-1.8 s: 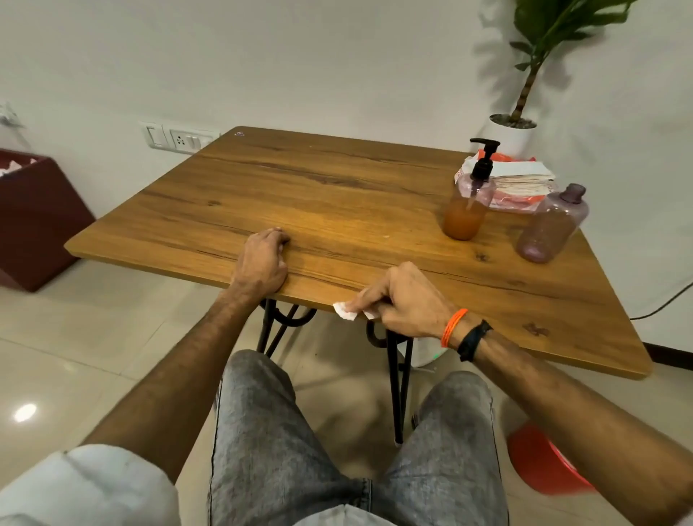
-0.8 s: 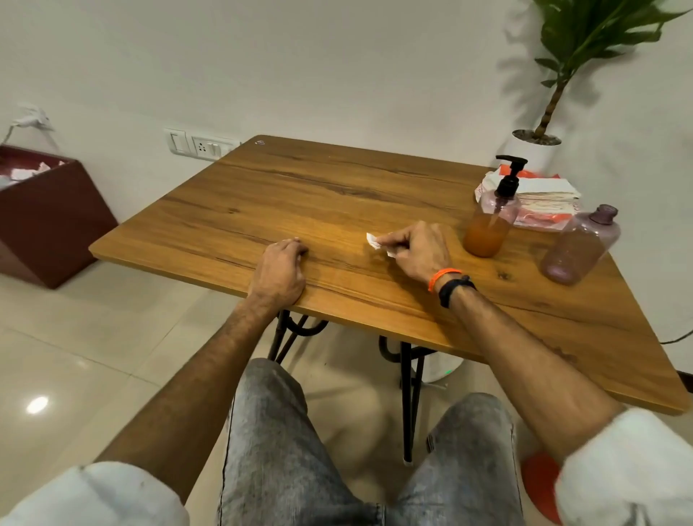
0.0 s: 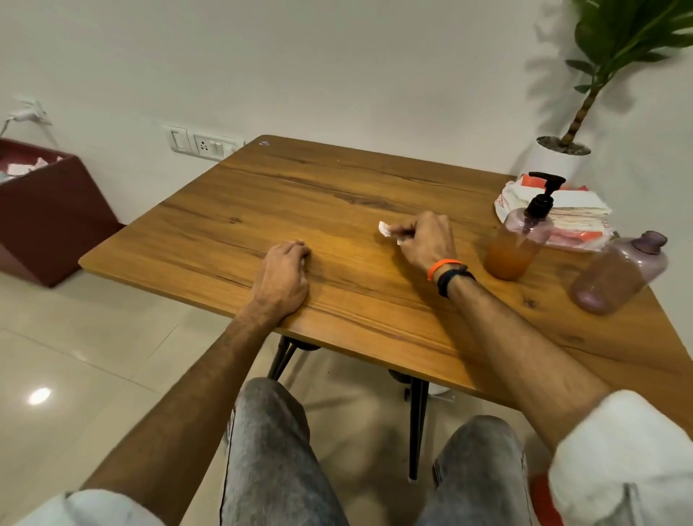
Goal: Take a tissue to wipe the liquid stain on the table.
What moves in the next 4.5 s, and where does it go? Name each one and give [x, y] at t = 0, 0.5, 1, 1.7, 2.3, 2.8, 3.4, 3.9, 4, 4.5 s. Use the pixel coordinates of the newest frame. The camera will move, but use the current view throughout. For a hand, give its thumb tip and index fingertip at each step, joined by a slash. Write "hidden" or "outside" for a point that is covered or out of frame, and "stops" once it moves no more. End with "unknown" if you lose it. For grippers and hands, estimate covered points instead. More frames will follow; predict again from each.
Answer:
crumpled white tissue: [386, 229] [332, 309] [328, 228] [398, 256] [427, 250] [375, 315] [370, 322] [397, 269] [407, 264] [501, 291]
left hand: [303, 261]/[307, 249] [305, 261]/[307, 244] [304, 261]/[307, 247] [305, 262]/[307, 247] [328, 268]/[330, 250] [329, 267]/[331, 252] [329, 266]/[331, 251] [364, 257]/[363, 248] [380, 253]/[378, 249] [500, 289]/[496, 278]
right hand: [407, 237]/[392, 225] [360, 308]/[333, 301] [346, 229]/[331, 221] [423, 264]/[401, 252] [445, 260]/[430, 250] [401, 323]/[382, 314] [401, 331]/[374, 322] [411, 281]/[402, 264] [418, 277]/[412, 258] [518, 291]/[519, 281]

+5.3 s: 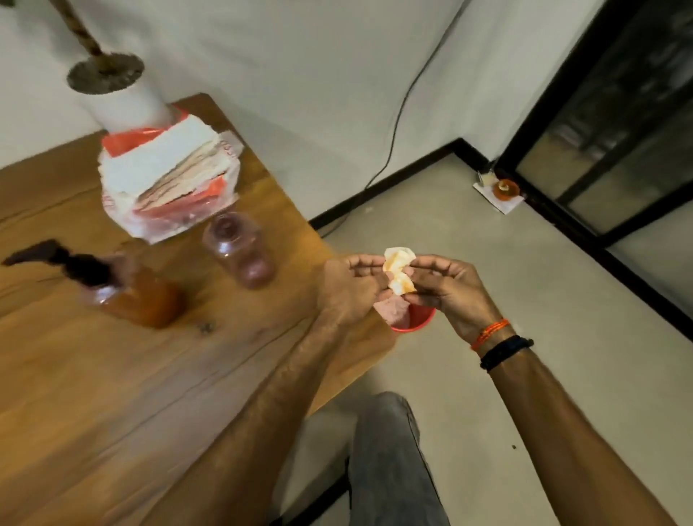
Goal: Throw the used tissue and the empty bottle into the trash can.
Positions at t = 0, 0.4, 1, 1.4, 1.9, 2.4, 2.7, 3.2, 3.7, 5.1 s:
crumpled white tissue: [398, 270] [432, 266] [415, 280] [415, 280] hidden hidden hidden hidden hidden hidden
empty purple plastic bottle: [239, 249] [239, 249] [239, 249] [239, 249] [239, 249] [240, 244] [243, 240] [400, 212] [449, 270] [423, 274]
left hand: [390, 280]/[386, 267] [422, 261]/[431, 253] [416, 271]/[410, 277] [422, 260]/[418, 258] [365, 250]/[350, 236] [219, 292]/[204, 280] [218, 296]/[205, 285] [349, 235]/[337, 223] [426, 255]/[423, 247] [363, 219]/[345, 199]
right hand: [406, 274]/[405, 266] [442, 264]/[441, 263] [435, 289]/[434, 283] [438, 270]/[436, 264] [391, 254]/[392, 233] [225, 270]/[255, 204] [213, 271]/[239, 213] [372, 232]/[404, 188] [436, 272]/[454, 254] [385, 222]/[400, 184]

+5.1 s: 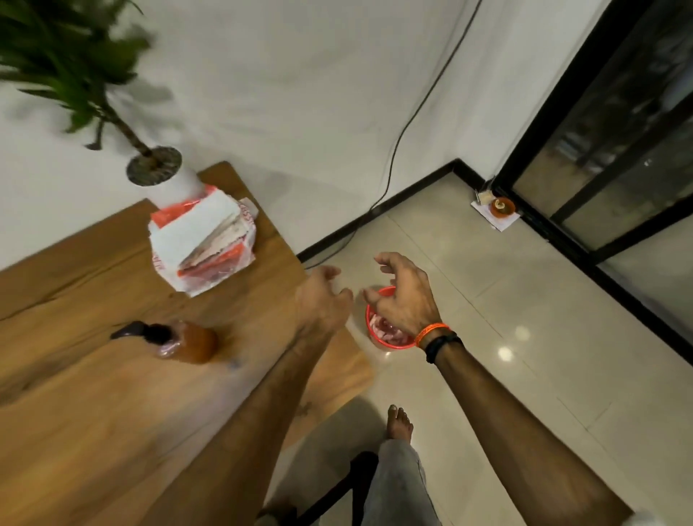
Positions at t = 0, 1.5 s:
pump bottle with orange liquid: [184, 342] [117, 296]
left hand: [348, 287]/[335, 269] [82, 349]/[69, 341]
right hand: [363, 291]/[376, 258] [69, 328]/[87, 287]

